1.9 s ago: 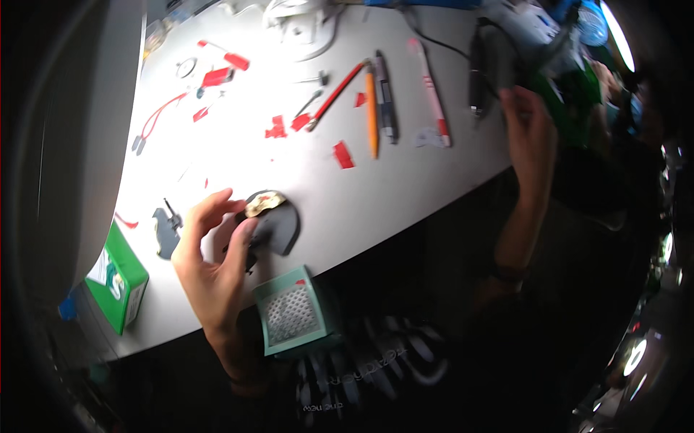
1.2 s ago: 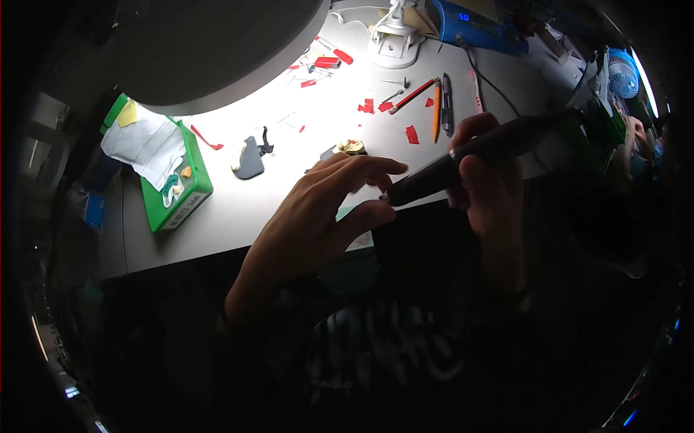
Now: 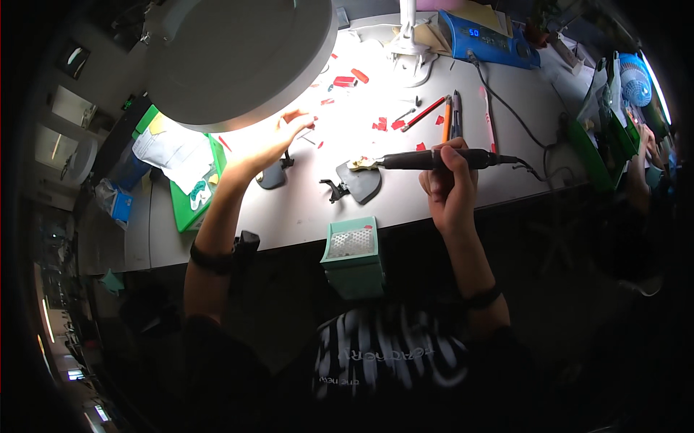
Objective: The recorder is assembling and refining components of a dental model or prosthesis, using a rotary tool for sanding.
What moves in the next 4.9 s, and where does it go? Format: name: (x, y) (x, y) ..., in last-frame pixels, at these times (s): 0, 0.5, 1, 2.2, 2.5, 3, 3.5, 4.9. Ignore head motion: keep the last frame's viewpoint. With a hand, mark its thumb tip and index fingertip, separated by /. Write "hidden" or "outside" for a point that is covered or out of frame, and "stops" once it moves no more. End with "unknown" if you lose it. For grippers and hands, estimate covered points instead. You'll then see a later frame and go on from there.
black rotary handpiece: (436, 160) (422, 160) (392, 180) (372, 183) (374, 182) (380, 184) (393, 172) (377, 164)
green-tipped grinding bur: hidden hidden (313, 138) (290, 128) (287, 132) (298, 138) (311, 129) (276, 142)
left hand: (310, 119)/(311, 123) (302, 138)/(296, 127) (294, 141)/(300, 134) (273, 131)/(283, 127) (272, 135)/(284, 129) (278, 142)/(287, 136) (312, 139)/(318, 126) (323, 156)/(323, 129)
right hand: (442, 148)/(439, 154) (419, 151)/(420, 157) (377, 189)/(377, 160) (358, 198)/(353, 156) (361, 198)/(354, 155) (365, 201)/(360, 158) (388, 201)/(389, 153) (417, 159)/(378, 155)

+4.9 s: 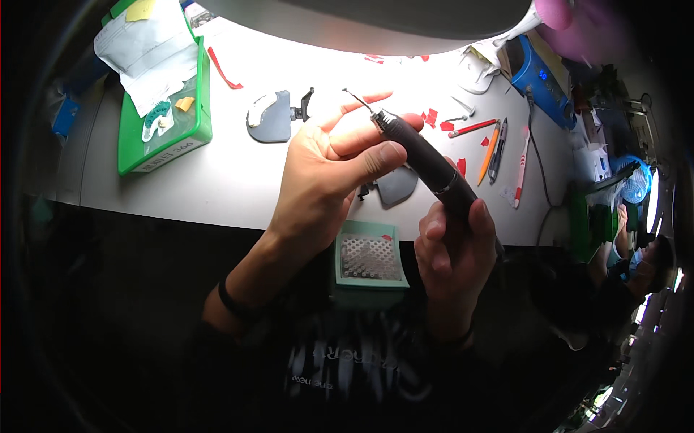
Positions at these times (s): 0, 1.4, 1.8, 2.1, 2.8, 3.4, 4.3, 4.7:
black rotary handpiece: (434, 173) (472, 186) (476, 196) (458, 197) stops
small ivory dental crown: hidden (395, 138) (382, 212) (387, 202) stops
green-tipped grinding bur: (357, 99) (444, 120) (438, 176) (408, 186) (404, 208) stops
left hand: (403, 147)/(381, 96) (382, 147)/(386, 138) (376, 212)/(386, 207) (382, 202)/(392, 199) stops
right hand: (487, 194)/(433, 159) (434, 179)/(452, 143) (505, 218)/(470, 163) (478, 216)/(439, 181) (469, 207)/(437, 197) (458, 207)/(435, 200) (463, 207)/(432, 198) (455, 206)/(435, 198)

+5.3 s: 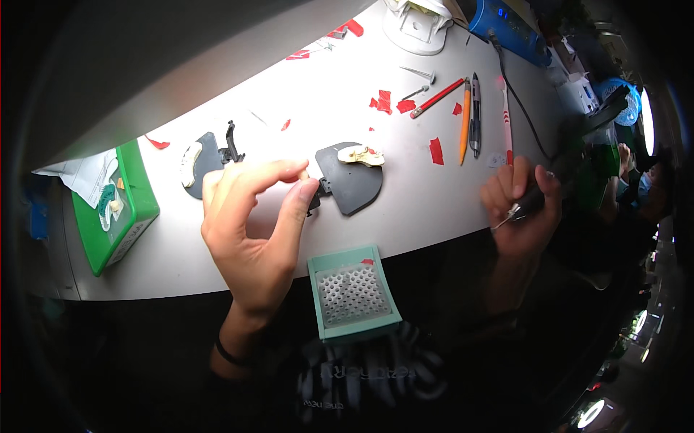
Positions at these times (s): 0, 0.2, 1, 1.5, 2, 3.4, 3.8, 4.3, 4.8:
black rotary handpiece: (539, 195) (552, 177) (543, 151) (541, 148) (540, 154) stops
dental model on wide gray base with red marks: (350, 175) (350, 175) (350, 175) (350, 175) (353, 174) (383, 179) (385, 192) (386, 198) (389, 199)
small ivory dental crown: (305, 174) (327, 148) (343, 153) (348, 152) (340, 151) hidden hidden hidden hidden
green-tipped grinding bur: (499, 225) (536, 218) (534, 219) (532, 211) hidden (534, 207) stops
left hand: (305, 187)/(295, 169) (325, 157)/(321, 142) (341, 159)/(343, 143) (342, 162)/(338, 150) (339, 166)/(335, 124) (337, 185)/(365, 131) (347, 194)/(372, 143) (340, 190)/(388, 153) (337, 193)/(388, 157)
right hand: (544, 167)/(525, 194) (547, 155)/(542, 158) (532, 154)/(551, 149) (530, 148)/(548, 144) (488, 172)/(493, 137) (385, 186)/(413, 151) (386, 204)/(410, 164) (382, 206)/(408, 164) (378, 200)/(409, 161)

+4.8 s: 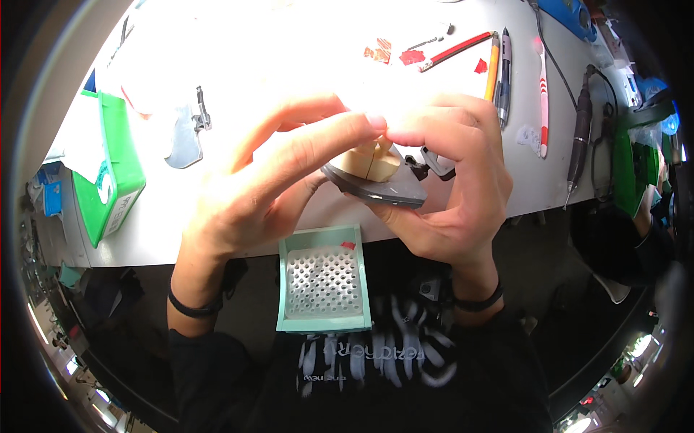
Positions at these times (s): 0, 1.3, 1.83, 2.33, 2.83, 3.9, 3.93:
dental model on wide gray base with red marks: (373, 173) (369, 162) (309, 142) (323, 152) (364, 153) (360, 163) (360, 163)
red articulating paper strip: hidden hidden (449, 112) (444, 108) (415, 109) (368, 128) (368, 128)
left hand: (313, 161)/(368, 119) (318, 162)/(365, 119) (310, 179)/(322, 135) (280, 151)/(328, 105) (344, 147)/(353, 96) (334, 149)/(347, 130) (334, 148)/(346, 130)
right hand: (364, 172)/(398, 125) (383, 167)/(397, 124) (456, 132)/(467, 119) (456, 123)/(465, 120) (431, 129)/(437, 122) (377, 149)/(394, 122) (376, 149)/(393, 122)

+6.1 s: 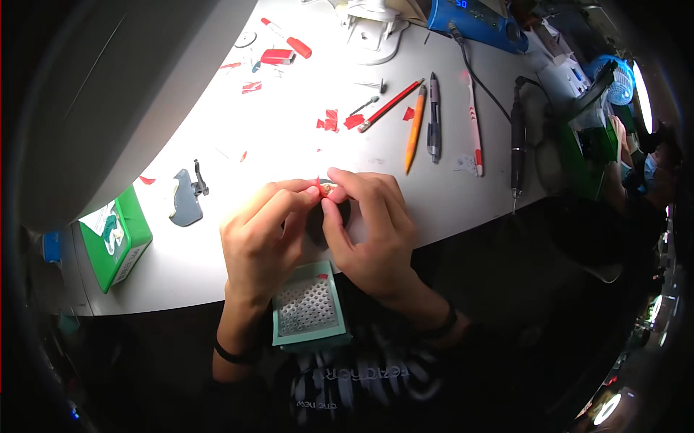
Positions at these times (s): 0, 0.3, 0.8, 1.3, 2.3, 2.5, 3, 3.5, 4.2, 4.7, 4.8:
black rotary handpiece: (517, 146) (517, 146) (517, 146) (517, 146) (517, 146) (517, 146) (517, 146) (517, 146) (525, 142) (414, 216) (385, 223)
small ivory dental crown: hidden hidden hidden hidden hidden hidden hidden (282, 187) (283, 200) (285, 255) (291, 253)
red articulating paper strip: (321, 187) (319, 186) (321, 186) (314, 187) (319, 183) (310, 187) (311, 185) (360, 170) (365, 162) stops
green-tipped grinding bur: (514, 208) (514, 208) (514, 208) (514, 208) (514, 208) (514, 208) (514, 208) (514, 208) (520, 207) (347, 213) (327, 210)
left hand: (302, 199)/(312, 192) (306, 196)/(308, 193) (305, 197)/(308, 191) (306, 200)/(308, 193) (310, 204)/(305, 201) (305, 202)/(308, 197) (300, 196)/(304, 194) (277, 196)/(272, 187) (276, 209)/(271, 199) (281, 260)/(270, 251) (286, 260)/(273, 249)
right hand: (332, 201)/(334, 171) (332, 200)/(333, 172) (335, 201)/(336, 171) (332, 201)/(334, 169) (330, 199)/(334, 170) (329, 200)/(334, 167) (328, 203)/(331, 167) (368, 186)/(380, 156) (518, 144)/(536, 144) (445, 214)/(392, 190) (418, 226)/(345, 192)

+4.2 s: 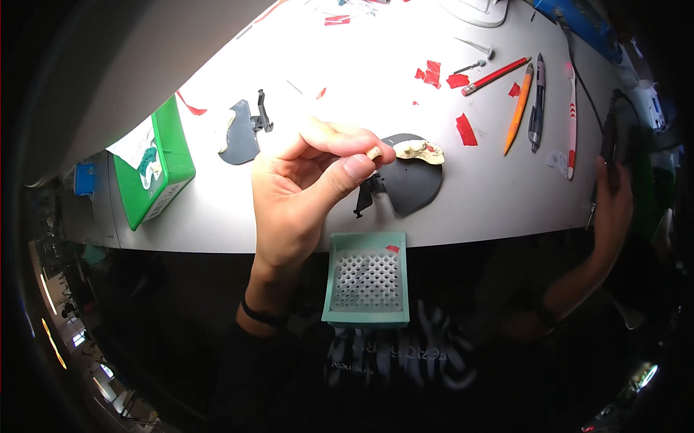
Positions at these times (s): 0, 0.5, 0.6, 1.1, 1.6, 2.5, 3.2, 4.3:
black rotary handpiece: (607, 157) (507, 211) (476, 213) (478, 214) (475, 211) (477, 210) (581, 205) (604, 159)
small ivory dental crown: (374, 154) (364, 221) (372, 220) (382, 231) (385, 230) (383, 229) (389, 167) (398, 147)
green-tipped grinding bur: (589, 222) (440, 182) (422, 173) (434, 222) (434, 223) (430, 221) (530, 248) (588, 225)
left hand: (363, 163)/(358, 150) (357, 226)/(347, 213) (362, 226)/(350, 211) (376, 233)/(360, 223) (373, 240)/(366, 225) (375, 228)/(363, 218) (379, 178)/(375, 170) (398, 157)/(398, 136)
right hand: (603, 157)/(616, 163) (553, 219)/(499, 172) (531, 226)/(454, 161) (488, 213)/(458, 196) (486, 210)/(455, 197) (483, 208)/(456, 196) (587, 183)/(567, 189) (601, 155)/(609, 151)

